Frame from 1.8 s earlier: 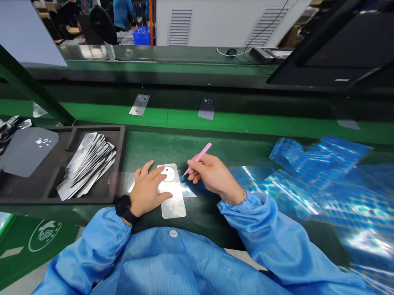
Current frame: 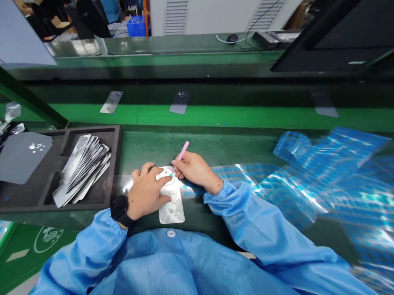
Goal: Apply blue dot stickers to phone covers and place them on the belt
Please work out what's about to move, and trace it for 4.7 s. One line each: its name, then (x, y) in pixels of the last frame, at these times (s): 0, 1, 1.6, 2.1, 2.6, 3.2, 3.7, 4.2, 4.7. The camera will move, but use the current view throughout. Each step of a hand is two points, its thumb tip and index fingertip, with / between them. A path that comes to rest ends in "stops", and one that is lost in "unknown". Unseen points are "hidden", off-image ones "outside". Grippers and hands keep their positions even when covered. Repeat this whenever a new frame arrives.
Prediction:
pink tweezers: (181, 156) (172, 185) (201, 157) (195, 161) (210, 152) (199, 165) (194, 166) (199, 163) (189, 167)
silver-grey phone cover: (171, 195) (171, 195) (164, 178) (138, 114) (130, 115) (113, 117) stops
silver-grey phone cover: (180, 102) (180, 102) (180, 102) (180, 102) (172, 138) (161, 188) (165, 205) (170, 204) (170, 204)
blue dot sticker: (172, 176) hidden (162, 162) hidden hidden (113, 113) stops
blue dot sticker: hidden hidden hidden hidden hidden hidden hidden (185, 184) (173, 186)
left hand: (167, 199)/(171, 180) (169, 199)/(166, 177) (155, 166)/(161, 150) (147, 99)/(142, 94) (143, 97)/(143, 88) (140, 191)/(144, 182) (151, 198)/(154, 187) (166, 199)/(166, 182) (167, 200)/(167, 183)
right hand: (172, 163)/(174, 166) (176, 185)/(171, 181) (183, 166)/(184, 165) (182, 172)/(183, 168) (195, 160)/(194, 159) (187, 170)/(190, 175) (184, 174)/(186, 178) (183, 168)/(188, 176) (177, 172)/(180, 178)

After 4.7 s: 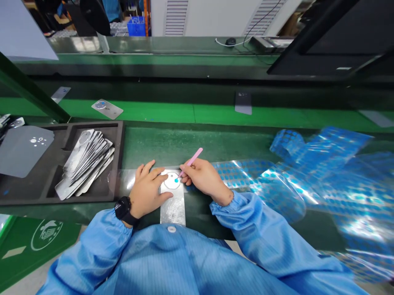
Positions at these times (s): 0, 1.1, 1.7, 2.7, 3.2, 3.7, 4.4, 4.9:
pink tweezers: (191, 161) (190, 163) (175, 191) (171, 143) (180, 114) (190, 83) (201, 169) (198, 168)
silver-grey phone cover: (172, 197) (172, 197) (172, 197) (174, 177) (127, 103) stops
silver-grey phone cover: (243, 102) (243, 102) (243, 102) (243, 102) (210, 101) (182, 99) (168, 198) (168, 197)
blue dot sticker: (176, 180) (176, 180) hidden (175, 157) hidden hidden hidden hidden
left hand: (169, 194)/(169, 178) (169, 193)/(176, 183) (169, 193)/(169, 179) (162, 176)/(152, 168) unknown
right hand: (180, 167)/(182, 172) (179, 168)/(180, 172) (183, 190)/(176, 187) (170, 153)/(169, 149) unknown

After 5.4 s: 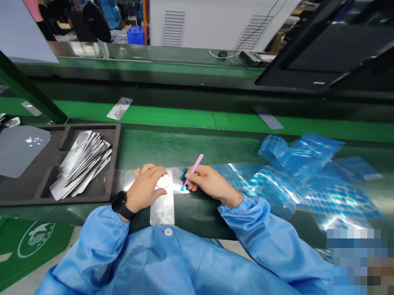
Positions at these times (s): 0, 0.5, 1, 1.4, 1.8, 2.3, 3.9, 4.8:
pink tweezers: (193, 170) (182, 162) (181, 162) (180, 163) (175, 182) (168, 188) (196, 152) (195, 154)
blue dot sticker: (183, 189) (169, 180) (168, 181) (169, 181) (168, 180) hidden hidden hidden
left hand: (164, 191)/(168, 175) (165, 194)/(166, 175) (166, 194)/(167, 176) (165, 193)/(167, 185) (165, 193)/(166, 181) (169, 194)/(165, 179) unknown
right hand: (182, 176)/(187, 181) (171, 168)/(172, 173) (171, 168)/(172, 174) (171, 169)/(172, 172) (179, 182)/(170, 182) (171, 188)/(167, 188) (184, 158)/(186, 161) (185, 160)/(187, 162)

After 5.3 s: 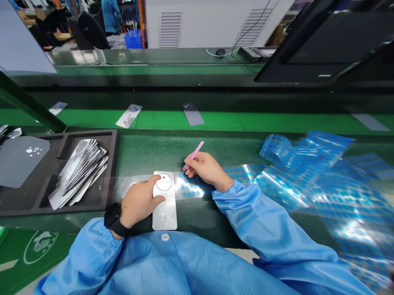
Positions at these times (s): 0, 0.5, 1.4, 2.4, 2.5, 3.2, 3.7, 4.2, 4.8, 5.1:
pink tweezers: (193, 156) (190, 157) (183, 164) (183, 165) (182, 165) (171, 193) (172, 193) (178, 100) (217, 143) (194, 165)
silver-grey phone cover: (164, 201) (166, 202) (166, 202) (166, 202) (166, 202) (166, 202) (166, 202) (167, 126) (159, 107) (159, 107)
silver-grey phone cover: (193, 114) (193, 114) (193, 114) (193, 114) (193, 114) (193, 114) (193, 114) (193, 114) (157, 119) (139, 122)
blue dot sticker: hidden (180, 174) (171, 183) (171, 184) (171, 184) (172, 184) (172, 184) hidden hidden hidden
left hand: (160, 197)/(160, 180) (167, 198)/(167, 181) (172, 201)/(169, 183) (171, 201)/(169, 184) (171, 201)/(170, 186) (171, 199)/(167, 182) (171, 197)/(165, 180) (143, 147)/(142, 138) (134, 111)/(131, 104) (124, 127)/(130, 122)
right hand: (183, 162)/(184, 165) (180, 164)/(182, 167) (171, 171)/(174, 176) (172, 172)/(173, 177) (172, 172)/(174, 177) (177, 192)/(171, 190) (174, 190)/(170, 184) (172, 116)/(173, 113) (208, 143)/(202, 152) (184, 168)/(186, 174)

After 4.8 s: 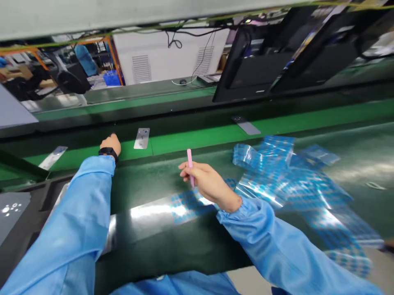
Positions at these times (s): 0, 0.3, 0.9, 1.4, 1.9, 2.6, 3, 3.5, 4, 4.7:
pink tweezers: (191, 167) (178, 189) (177, 187) (177, 187) (181, 186) (169, 189) (168, 187) (167, 187) (167, 187) (169, 205)
silver-grey phone cover: (127, 156) (120, 161) (151, 236) (159, 234) stops
blue dot sticker: hidden hidden hidden hidden (175, 206) (164, 210) stops
left hand: (117, 146)/(114, 140) (106, 168)/(112, 161) (143, 235)/(144, 223) (156, 227)/(153, 212) (158, 224)/(154, 206) (165, 230)/(159, 211) (165, 230)/(158, 211) (164, 229)/(159, 211) (164, 230)/(160, 212) (163, 229)/(163, 213)
right hand: (183, 169)/(181, 176) (170, 194)/(173, 200) (170, 194)/(172, 197) (170, 195)/(172, 198) (172, 193)/(175, 198) (161, 195)/(163, 202) (162, 194)/(163, 201) (160, 195)/(163, 201) (161, 196)/(163, 201) (175, 207)/(166, 209)

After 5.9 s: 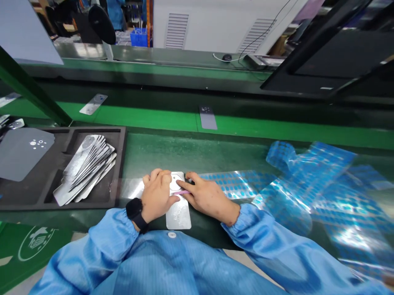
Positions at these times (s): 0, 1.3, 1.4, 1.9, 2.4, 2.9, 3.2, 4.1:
pink tweezers: (180, 193) (188, 108) (183, 109) (183, 154) (206, 164) (208, 171) stops
silver-grey phone cover: (208, 118) (191, 119) (190, 119) (170, 177) (174, 194) (172, 198) stops
left hand: (176, 198)/(172, 183) (166, 181)/(167, 174) (165, 179)/(165, 175) (162, 164)/(150, 146) (172, 182)/(176, 165) (170, 185)/(175, 178) stops
right hand: (182, 192)/(177, 181) (181, 115)/(189, 114) (183, 117)/(186, 117) (178, 167)/(174, 168) (192, 168)/(195, 173) (196, 176)/(198, 179) stops

